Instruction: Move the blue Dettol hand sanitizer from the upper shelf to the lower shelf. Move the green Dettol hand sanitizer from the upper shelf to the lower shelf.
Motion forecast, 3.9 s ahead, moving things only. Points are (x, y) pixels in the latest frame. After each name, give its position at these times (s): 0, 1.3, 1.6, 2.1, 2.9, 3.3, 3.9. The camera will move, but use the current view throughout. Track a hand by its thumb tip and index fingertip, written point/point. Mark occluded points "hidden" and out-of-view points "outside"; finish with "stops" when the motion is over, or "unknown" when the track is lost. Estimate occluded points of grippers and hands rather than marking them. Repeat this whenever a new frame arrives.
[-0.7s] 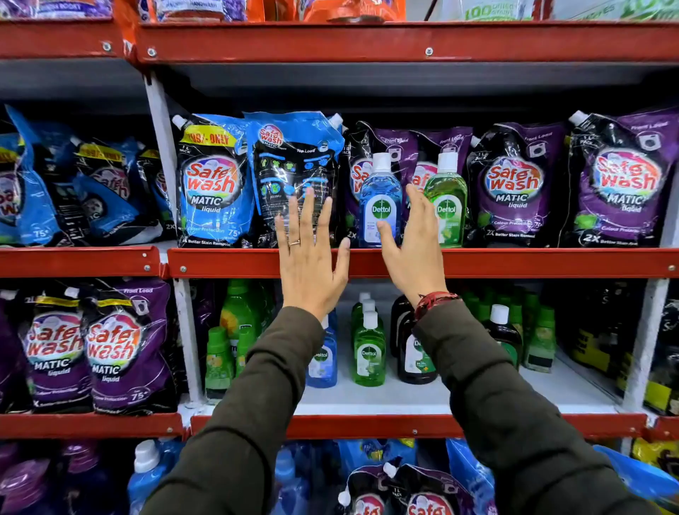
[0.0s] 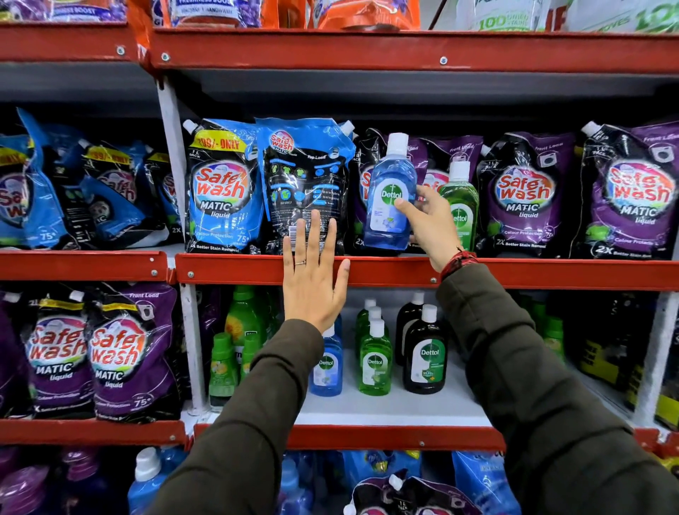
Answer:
blue Dettol bottle: (390, 198) (331, 376) stops
green Dettol bottle: (458, 210) (458, 210) (458, 210) (458, 210) (454, 213) (458, 195) (431, 300)
left hand: (343, 261)/(328, 223) (321, 412)/(300, 378) (321, 413)/(299, 378) (332, 390)/(310, 354) (400, 276)/(377, 236) (400, 276)/(376, 235) (384, 338)/(369, 296)
right hand: (399, 202)/(407, 191) (339, 382)/(346, 365) (334, 384)/(341, 368) (371, 356)/(373, 342) (460, 223)/(471, 207) (468, 201)/(479, 182) (443, 310)/(447, 284)

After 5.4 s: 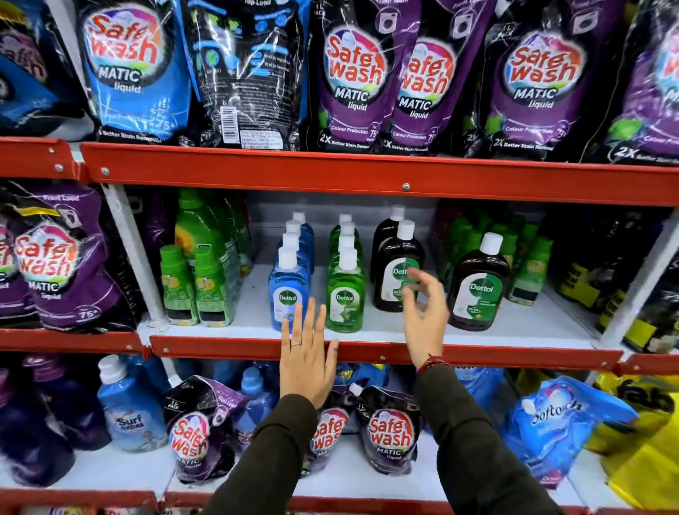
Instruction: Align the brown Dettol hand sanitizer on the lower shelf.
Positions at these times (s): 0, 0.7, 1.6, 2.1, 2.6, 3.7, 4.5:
brown Dettol bottle: (478, 287) (475, 289) (405, 291) stops
left hand: (330, 342)/(318, 307) (332, 342)/(320, 311) (386, 322)/(376, 288) (399, 305)/(375, 289) (396, 312)/(374, 293) (332, 301)/(327, 290) (266, 298)/(267, 286)
right hand: (407, 291)/(410, 271) (470, 289)/(493, 280) (414, 288)/(425, 275) (431, 305)/(425, 290) (433, 307)/(433, 296) (363, 300)/(359, 285) (306, 304)/(305, 295)

